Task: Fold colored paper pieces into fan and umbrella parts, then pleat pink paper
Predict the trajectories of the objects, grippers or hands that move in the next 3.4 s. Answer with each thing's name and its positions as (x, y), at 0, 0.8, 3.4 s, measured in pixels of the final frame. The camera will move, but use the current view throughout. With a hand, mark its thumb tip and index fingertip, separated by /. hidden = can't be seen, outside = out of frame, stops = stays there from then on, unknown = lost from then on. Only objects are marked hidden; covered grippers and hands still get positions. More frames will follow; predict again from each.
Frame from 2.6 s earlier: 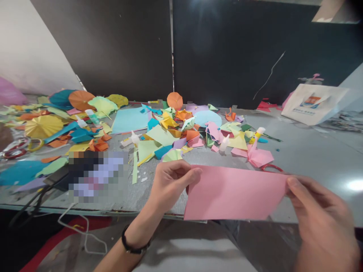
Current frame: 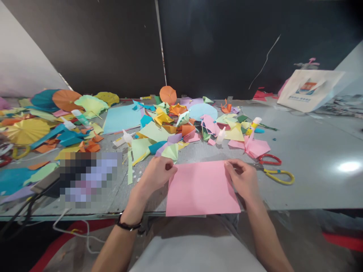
pink paper sheet: (202, 188) (203, 184) (199, 181)
left hand: (174, 168)/(169, 176) (171, 173)/(171, 175) (179, 166)/(203, 168)
right hand: (226, 162)/(224, 165) (218, 154)/(218, 158) (191, 199)/(189, 182)

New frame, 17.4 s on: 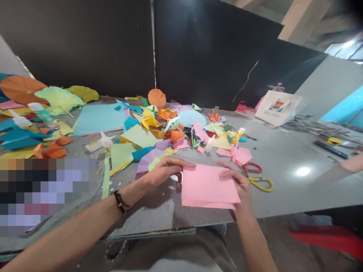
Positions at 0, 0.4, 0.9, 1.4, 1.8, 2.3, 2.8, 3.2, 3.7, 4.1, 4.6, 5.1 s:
pink paper sheet: (209, 185) (206, 181) (204, 180) (203, 180) (203, 181) (203, 185) (202, 170) (202, 180) (235, 158) (221, 163) (201, 169) (202, 162)
left hand: (187, 169)/(192, 169) (187, 166)/(190, 169) (189, 165)/(184, 161) (189, 166)/(184, 162) (190, 166)/(184, 163) (182, 151)/(185, 158) (189, 159)/(185, 168) (189, 163)/(185, 170) (181, 154)/(193, 160) (199, 174)/(196, 172) (187, 159)/(184, 148) (193, 172)/(200, 166)
right hand: (224, 178)/(220, 180) (227, 183)/(221, 186) (225, 180)/(219, 186) (225, 179)/(218, 186) (225, 178)/(218, 184) (224, 169)/(221, 172) (223, 169)/(220, 177) (226, 172)/(224, 171) (265, 169)/(264, 170) (221, 176)/(222, 168) (211, 180)/(208, 178) (212, 181)/(210, 186)

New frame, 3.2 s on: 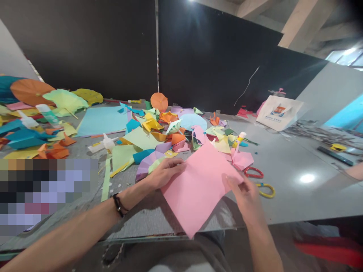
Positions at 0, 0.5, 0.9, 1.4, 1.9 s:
pink paper sheet: (201, 184) (234, 162) (221, 167) (201, 172) (201, 166)
left hand: (188, 166)/(184, 173) (180, 157)/(193, 163) (198, 177)/(195, 175) (187, 161)/(184, 150) (192, 175)/(199, 169)
right hand: (225, 176)/(224, 175) (264, 174)/(264, 175) (220, 179)/(221, 172) (210, 183)/(207, 181) (211, 185)/(209, 190)

